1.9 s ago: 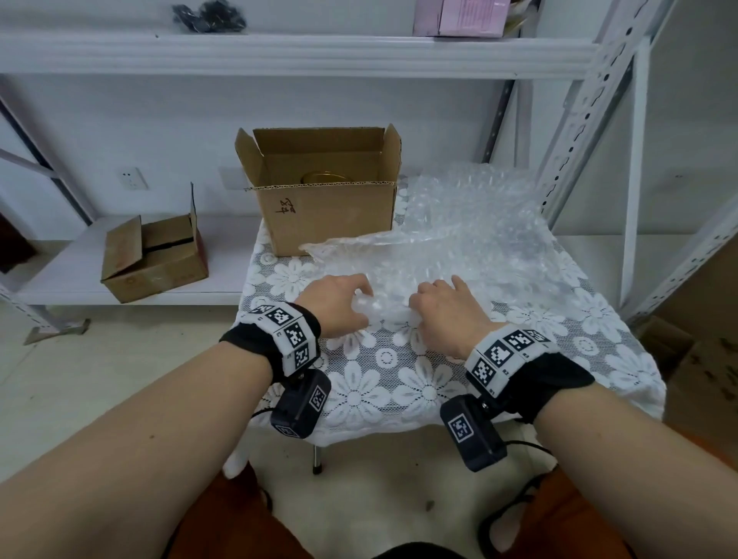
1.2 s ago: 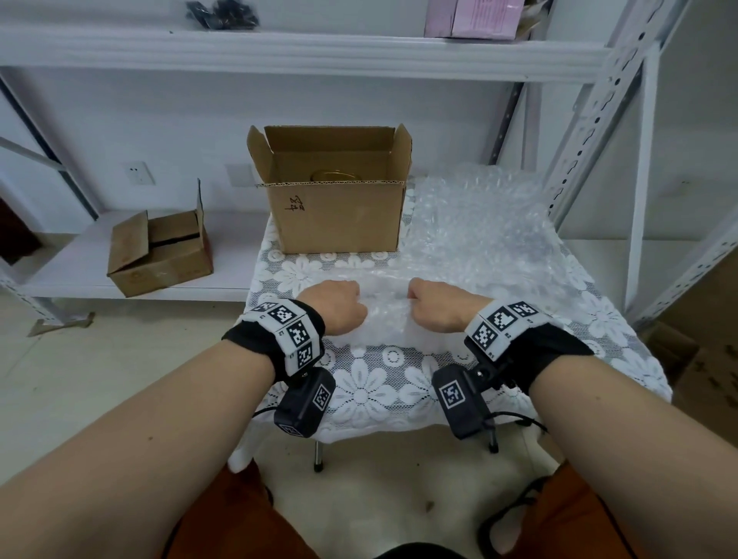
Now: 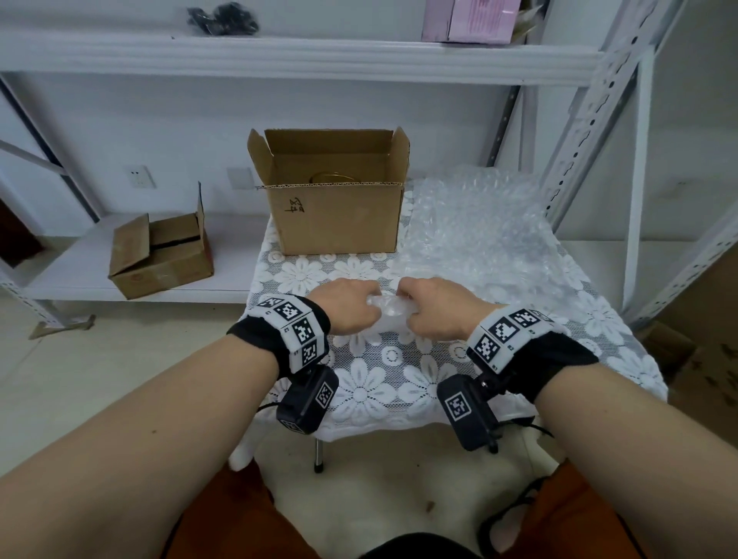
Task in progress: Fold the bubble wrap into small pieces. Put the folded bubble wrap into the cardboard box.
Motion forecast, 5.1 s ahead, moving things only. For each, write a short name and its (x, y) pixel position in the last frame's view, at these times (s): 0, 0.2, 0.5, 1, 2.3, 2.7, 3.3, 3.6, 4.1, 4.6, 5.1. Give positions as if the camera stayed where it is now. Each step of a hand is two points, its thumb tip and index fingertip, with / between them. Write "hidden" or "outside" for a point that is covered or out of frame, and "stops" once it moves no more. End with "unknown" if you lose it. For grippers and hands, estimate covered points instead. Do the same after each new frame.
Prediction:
clear bubble wrap sheet: (391, 309) (391, 314) (389, 316) (398, 314) (386, 261) (384, 258) (404, 165) (384, 123) (366, 154) (360, 178) (355, 182)
left hand: (373, 306)/(379, 295) (373, 300)/(374, 294) (367, 286)/(378, 276) (393, 330)/(397, 293) (359, 242)/(380, 239) (387, 232)/(384, 246) (344, 139)/(342, 137) (341, 166)/(343, 161) (366, 175)/(338, 206) (367, 180)/(336, 211) (373, 182)/(326, 205)
right hand: (412, 315)/(397, 298) (412, 310)/(397, 298) (415, 313)/(402, 299) (412, 290)/(412, 274) (402, 239)/(376, 265) (385, 238)/(372, 256) (405, 158)/(403, 149) (376, 118)/(397, 96) (362, 157)/(357, 127) (354, 177)/(352, 165) (359, 173)/(354, 164)

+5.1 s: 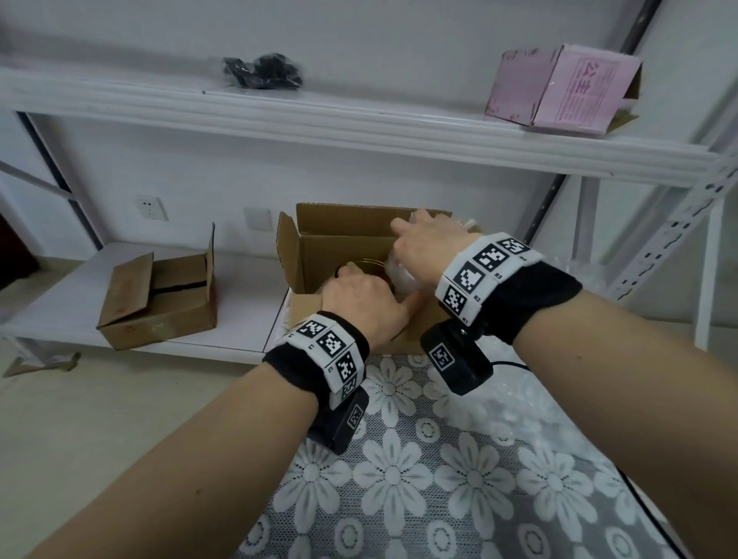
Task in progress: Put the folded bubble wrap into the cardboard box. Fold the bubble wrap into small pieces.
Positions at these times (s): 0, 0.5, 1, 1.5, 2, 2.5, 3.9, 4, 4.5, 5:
clear bubble wrap sheet: (400, 274) (400, 283) (405, 267) (407, 269) (430, 271) stops
clear bubble wrap sheet: (530, 392) (530, 392) (530, 392) (530, 392) (530, 392) (530, 392) (530, 392) (678, 421) (653, 434) (636, 443)
left hand: (431, 292)/(363, 299) (432, 301)/(375, 320) (411, 281)/(373, 317) (394, 282)/(381, 292) (417, 279)/(411, 279) (496, 377)/(502, 370) (482, 411)/(456, 384) (498, 419)/(484, 392) (456, 400)/(468, 404) (400, 407)/(424, 386)
right hand: (412, 274)/(404, 257) (402, 283)/(395, 270) (424, 279)/(415, 278) (421, 280)/(402, 273) (468, 272)/(449, 267) (525, 411)/(516, 382) (550, 386)/(557, 401) (558, 387)/(567, 400) (593, 429)/(560, 409) (473, 482)/(470, 418)

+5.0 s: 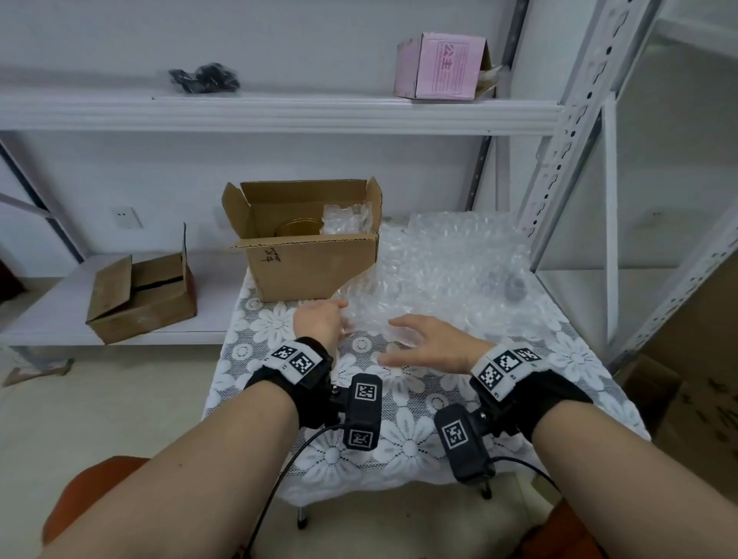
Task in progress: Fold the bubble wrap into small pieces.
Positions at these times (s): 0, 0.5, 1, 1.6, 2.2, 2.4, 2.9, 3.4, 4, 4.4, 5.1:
clear bubble wrap sheet: (444, 280) (446, 306) (437, 314) (438, 318) (434, 321) (424, 329) (402, 338) (380, 343) (379, 348) (380, 361) (374, 369)
left hand: (331, 321)/(349, 304) (383, 317)/(363, 321) (347, 337)/(337, 331) (387, 394)/(399, 354) (362, 351)/(350, 358) (361, 349)/(353, 358) (359, 331)/(349, 327) (325, 348)/(322, 340) (378, 393)/(373, 355) (364, 367)/(342, 368) (362, 379)/(369, 354)
right hand: (379, 356)/(387, 324) (429, 353)/(407, 326) (420, 357)/(419, 320) (410, 354)/(396, 344) (402, 371)/(399, 367) (407, 361)/(416, 372) (426, 352)/(424, 347) (392, 378)/(399, 355) (402, 373)/(395, 366) (416, 366)/(418, 374) (398, 358)/(393, 352)

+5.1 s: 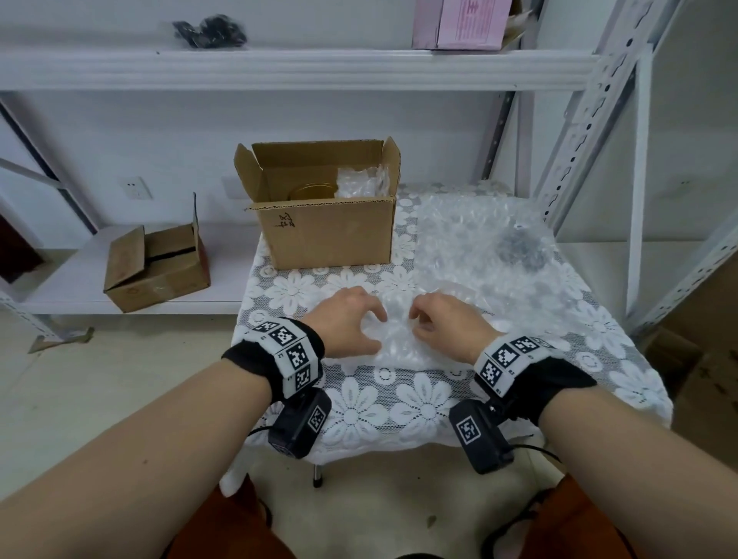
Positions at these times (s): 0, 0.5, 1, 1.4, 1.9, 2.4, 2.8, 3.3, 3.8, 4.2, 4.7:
clear bubble wrap sheet: (395, 331) (390, 333) (389, 340) (389, 334) (381, 335) (377, 330) (376, 310) (378, 279) (369, 273) (346, 255) (345, 254)
left hand: (379, 344)/(386, 320) (380, 343)/(384, 319) (368, 356)/(384, 322) (362, 334)/(375, 329) (347, 327)/(355, 300) (365, 342)/(369, 301) (350, 310)/(357, 307) (373, 299)/(383, 283) (366, 240)/(416, 276) (345, 241)/(353, 245) (331, 241)/(352, 246)
right hand: (415, 324)/(410, 319) (388, 360)/(395, 335) (408, 361)/(396, 331) (403, 346)/(401, 333) (397, 319)/(409, 312) (379, 349)/(386, 313) (387, 333)/(385, 288) (388, 272)/(403, 220) (377, 263)/(370, 226) (376, 245)/(383, 245) (338, 240)/(336, 245)

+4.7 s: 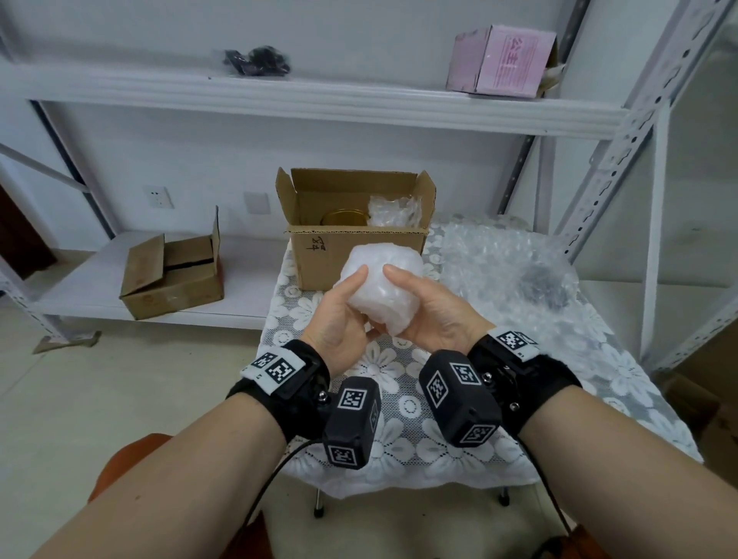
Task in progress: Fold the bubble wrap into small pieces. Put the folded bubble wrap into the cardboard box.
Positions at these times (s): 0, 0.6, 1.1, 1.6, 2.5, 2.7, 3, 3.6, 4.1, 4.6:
clear bubble wrap sheet: (382, 284) (385, 206) (339, 175) (310, 181) (311, 196) (312, 199) (309, 202) (310, 207) (316, 203) (305, 203)
left hand: (370, 270)/(387, 275) (332, 205)/(330, 188) (336, 225)/(321, 248) (334, 243)/(324, 239) (331, 228)/(295, 176) (325, 223)/(306, 190) (319, 221)/(306, 224) (315, 225)/(305, 228) (318, 222)/(303, 228) (319, 227)/(310, 215)
right hand: (380, 271)/(371, 273) (390, 200)/(387, 198) (326, 179)/(345, 162) (300, 188)/(325, 160) (308, 184)/(313, 195) (322, 201)/(318, 202) (320, 203)/(317, 193) (327, 218)/(313, 206) (340, 212)/(332, 207) (326, 229)/(303, 209)

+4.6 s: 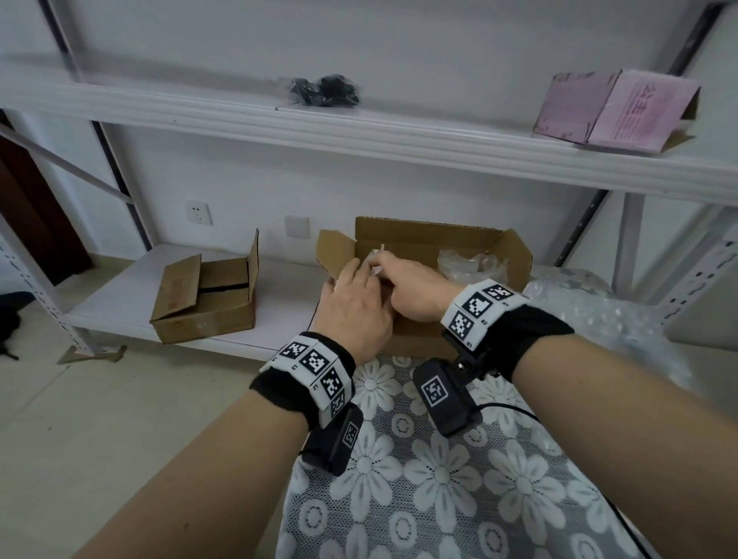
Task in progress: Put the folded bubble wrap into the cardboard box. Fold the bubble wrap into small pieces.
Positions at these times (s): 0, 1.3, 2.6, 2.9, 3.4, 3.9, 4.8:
clear bubble wrap sheet: (375, 262) (392, 277) stops
clear bubble wrap sheet: (605, 328) (605, 328) (562, 390) (559, 392) (556, 413) (558, 415) (550, 413)
left hand: (390, 292)/(375, 271) (551, 394)/(541, 384) (507, 438)/(500, 436) (505, 434)/(493, 442) (506, 432)/(510, 400) (545, 516)/(558, 461) (538, 459)/(528, 442)
right hand: (397, 293)/(368, 264) (572, 395)/(545, 374) (583, 480)/(584, 482) (602, 471)/(642, 485) (615, 494)/(637, 507) (631, 504)/(640, 490) (584, 490)/(588, 471)

